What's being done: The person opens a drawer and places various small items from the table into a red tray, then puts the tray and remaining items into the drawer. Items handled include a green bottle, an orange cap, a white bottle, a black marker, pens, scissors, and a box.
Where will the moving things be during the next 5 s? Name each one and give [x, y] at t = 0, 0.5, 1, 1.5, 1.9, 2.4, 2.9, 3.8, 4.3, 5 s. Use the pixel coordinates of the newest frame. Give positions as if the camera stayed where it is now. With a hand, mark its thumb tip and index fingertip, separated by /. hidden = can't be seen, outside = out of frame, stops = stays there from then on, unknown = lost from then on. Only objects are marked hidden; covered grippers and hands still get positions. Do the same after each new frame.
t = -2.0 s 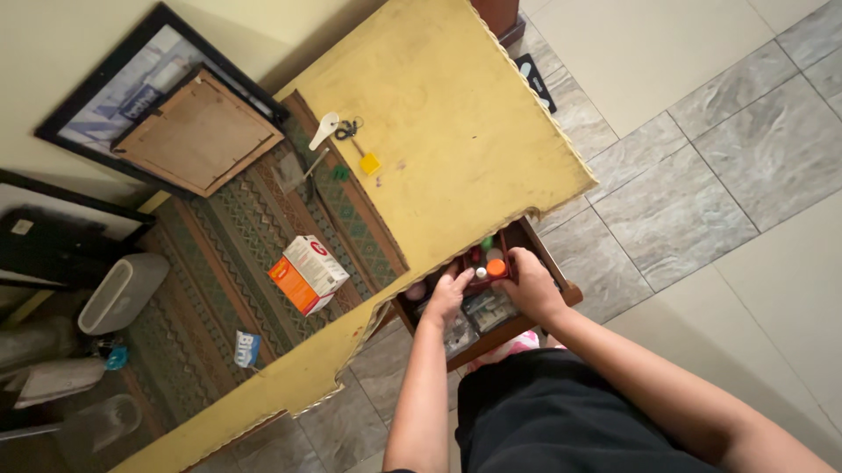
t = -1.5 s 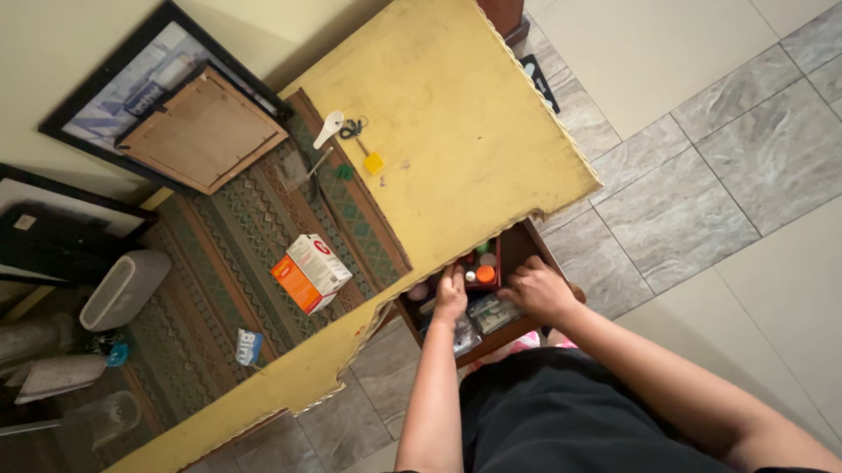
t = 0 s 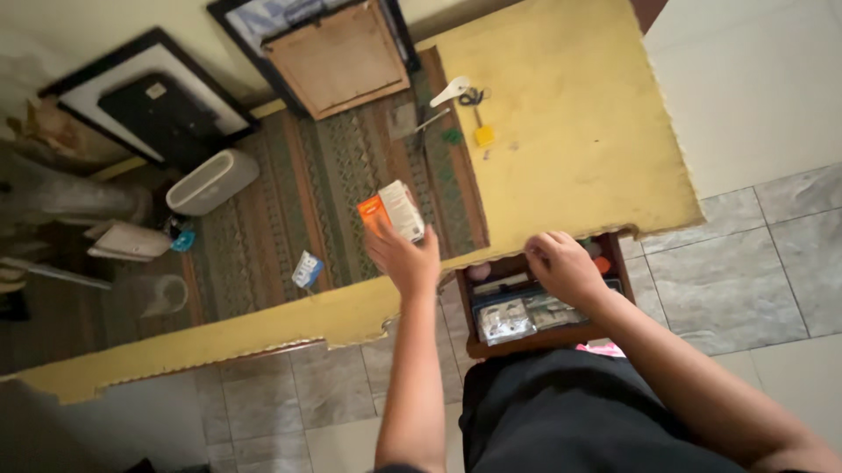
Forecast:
orange box: [375, 217] [378, 214] [528, 295] [509, 295] [505, 301] [507, 304] [505, 307] [554, 283] [530, 279] [525, 264]
white box with red logo: [403, 210] [408, 208] [557, 294] [560, 288] [549, 272] [545, 262] [554, 259] stops
left hand: [429, 225]/[375, 213] [421, 221]/[356, 205] [573, 335]/[515, 281] [514, 298]/[496, 282] [511, 304]/[490, 290] [512, 307]/[492, 292] [512, 310]/[489, 294] [520, 295]/[518, 286] stops
right hand: [531, 253]/[532, 249] [571, 234]/[573, 228] [552, 297]/[557, 261] [572, 299]/[560, 297] [559, 272]/[547, 279] [552, 271]/[544, 282] [546, 270]/[545, 260] [562, 287]/[555, 286] [530, 283]/[549, 255] [524, 286]/[523, 264]

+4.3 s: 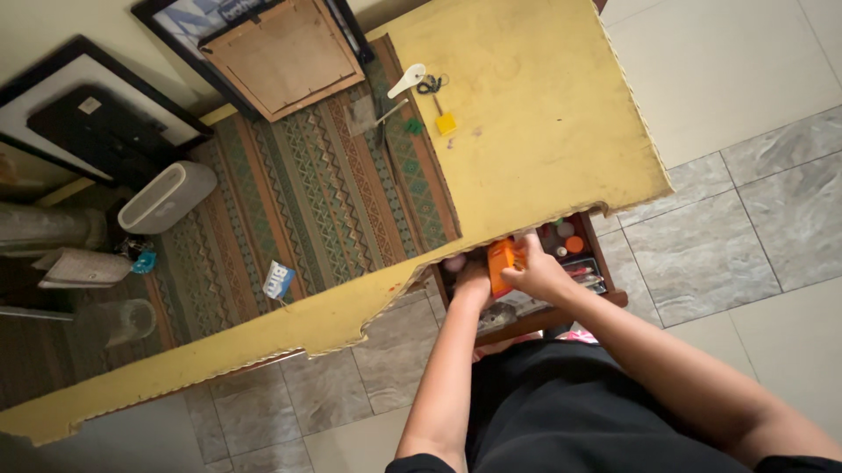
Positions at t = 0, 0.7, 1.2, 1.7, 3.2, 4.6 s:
orange box: [503, 265] [495, 250] [496, 249] [498, 252] [491, 245] [491, 245]
white plastic spoon: [408, 79] [408, 79] [408, 79] [408, 79] [406, 81] [551, 229]
left hand: [496, 274]/[493, 268] [493, 277]/[489, 273] [493, 277]/[489, 273] [497, 277]/[492, 277] [395, 87]/[393, 73] [493, 252]/[493, 246]
right hand: [502, 269]/[519, 240] [497, 273]/[493, 251] [496, 273]/[495, 258] [509, 265]/[504, 253] [513, 300]/[501, 287] [550, 238]/[556, 229]

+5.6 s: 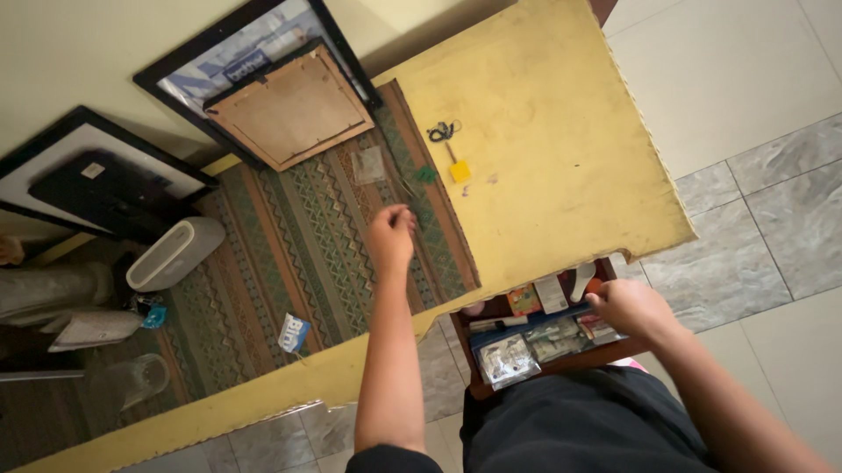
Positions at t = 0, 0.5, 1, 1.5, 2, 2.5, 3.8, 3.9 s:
thin silver stick: [405, 215] [500, 215] [502, 216] [502, 216] [502, 216] [501, 218] [568, 278] [569, 279]
curved black strip: [399, 214] [506, 242] [530, 251] [499, 306] [495, 312] hidden hidden hidden
left hand: [406, 211]/[405, 207] [482, 263]/[485, 257] [505, 281]/[510, 271] [479, 307]/[481, 292] [485, 331]/[488, 320] [486, 303]/[489, 293] [523, 324]/[528, 319] [523, 325]/[528, 320]
right hand: [588, 296]/[595, 297] [518, 272]/[503, 240] [537, 255]/[529, 243] [528, 310]/[524, 303] [510, 326]/[513, 324] [517, 220]/[500, 209] [567, 276]/[579, 276] [562, 276]/[576, 276]

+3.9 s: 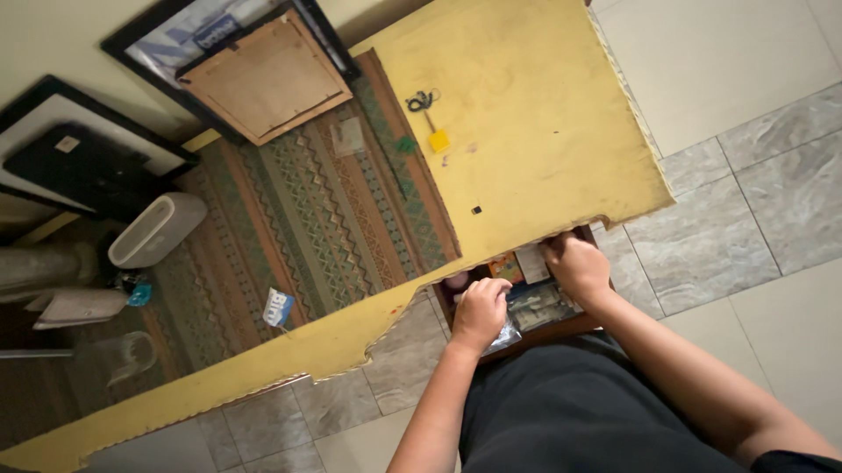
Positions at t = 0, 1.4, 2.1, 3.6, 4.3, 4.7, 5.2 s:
black looped cord: [421, 101] [412, 100] [468, 91] [492, 277] hidden hidden hidden
small clear plastic bag: [347, 137] [347, 137] [347, 137] [468, 288] hidden hidden hidden
tiny black memory card: [476, 210] [476, 210] [476, 210] [476, 210] [476, 210] [482, 207] [502, 240]
left hand: [503, 293]/[508, 288] [396, 181]/[385, 187] [345, 140]/[319, 139] [482, 298]/[480, 279] [450, 293]/[452, 282] [452, 242]/[457, 228] [485, 249]/[492, 243]
right hand: [543, 246]/[556, 246] [424, 109]/[412, 101] [481, 64]/[484, 84] [491, 284]/[492, 281] [492, 261]/[484, 259] [484, 210]/[481, 204] [505, 240]/[502, 234]

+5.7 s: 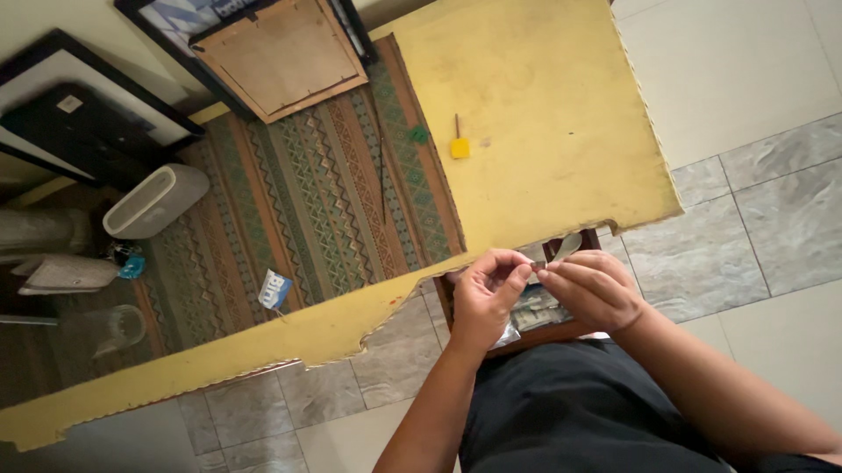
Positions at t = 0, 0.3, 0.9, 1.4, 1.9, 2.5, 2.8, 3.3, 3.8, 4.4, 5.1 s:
tiny black memory card: [537, 267] [536, 274] [564, 246] hidden hidden hidden hidden hidden hidden hidden hidden
yellow-handled key tool: [459, 147] [459, 147] [459, 147] [459, 147] [459, 147] [469, 160] [473, 167] [496, 197] [495, 298] [489, 289] hidden
green-handled key tool: [418, 134] [418, 134] [418, 134] [418, 134] [418, 134] [427, 142] [432, 146] [476, 200] [478, 291] [484, 283] [478, 269]
long thin black cable tie: [382, 158] [382, 158] [382, 158] [382, 158] [382, 158] [382, 158] [382, 158] [382, 158] [386, 177] [473, 237] [490, 292]
left hand: [525, 268]/[526, 263] [528, 274]/[527, 275] [543, 266]/[540, 257] [518, 287]/[517, 279] [493, 270]/[492, 265] [432, 153]/[431, 121] [438, 152]/[428, 133] [485, 211]/[468, 184] [389, 204]/[381, 204] [470, 310]/[469, 308] [474, 313]/[470, 307]
right hand: [553, 276]/[544, 271] [551, 276]/[556, 272] [576, 256]/[576, 248] [566, 291]/[571, 269] [564, 296]/[563, 270] [467, 166]/[445, 142] [472, 166]/[467, 156] [474, 191]/[479, 191] [483, 281]/[476, 288] [490, 290]/[488, 288] [532, 297]/[522, 295]

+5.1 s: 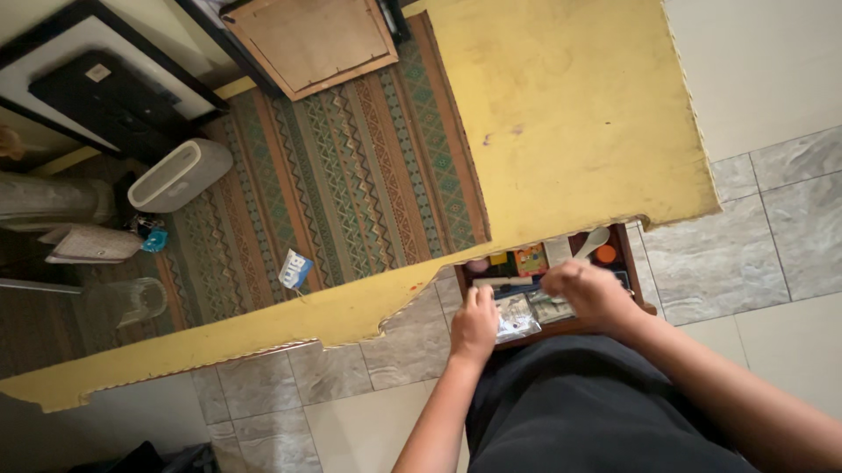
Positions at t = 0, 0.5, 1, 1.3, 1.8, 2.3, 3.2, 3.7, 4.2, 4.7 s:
wooden drawer: [553, 288] [553, 288] [553, 288] [553, 288] [553, 288] [553, 288] [550, 284] [542, 262] [539, 258] hidden
long thin black cable tie: [513, 282] [490, 263] hidden hidden hidden hidden hidden hidden hidden hidden
silver foil packets: [513, 318] [513, 318] [517, 316] [517, 318] [517, 318] [516, 314] [507, 304] [494, 266] hidden hidden
left hand: [494, 303]/[490, 297] [490, 294]/[491, 274] [519, 338]/[516, 315] [497, 294]/[481, 263] [499, 302]/[497, 301] [518, 358]/[513, 317] [503, 339]/[509, 323] [492, 296]/[493, 281] [479, 277]/[481, 238] [484, 251]/[484, 237]
right hand: [557, 290]/[547, 287] [519, 283]/[501, 265] [476, 275]/[477, 268] [468, 279]/[476, 255] [550, 308]/[532, 290] [564, 319]/[557, 305] [594, 332]/[575, 304] [584, 279]/[574, 249] [578, 270]/[571, 205] [581, 222]/[576, 207]

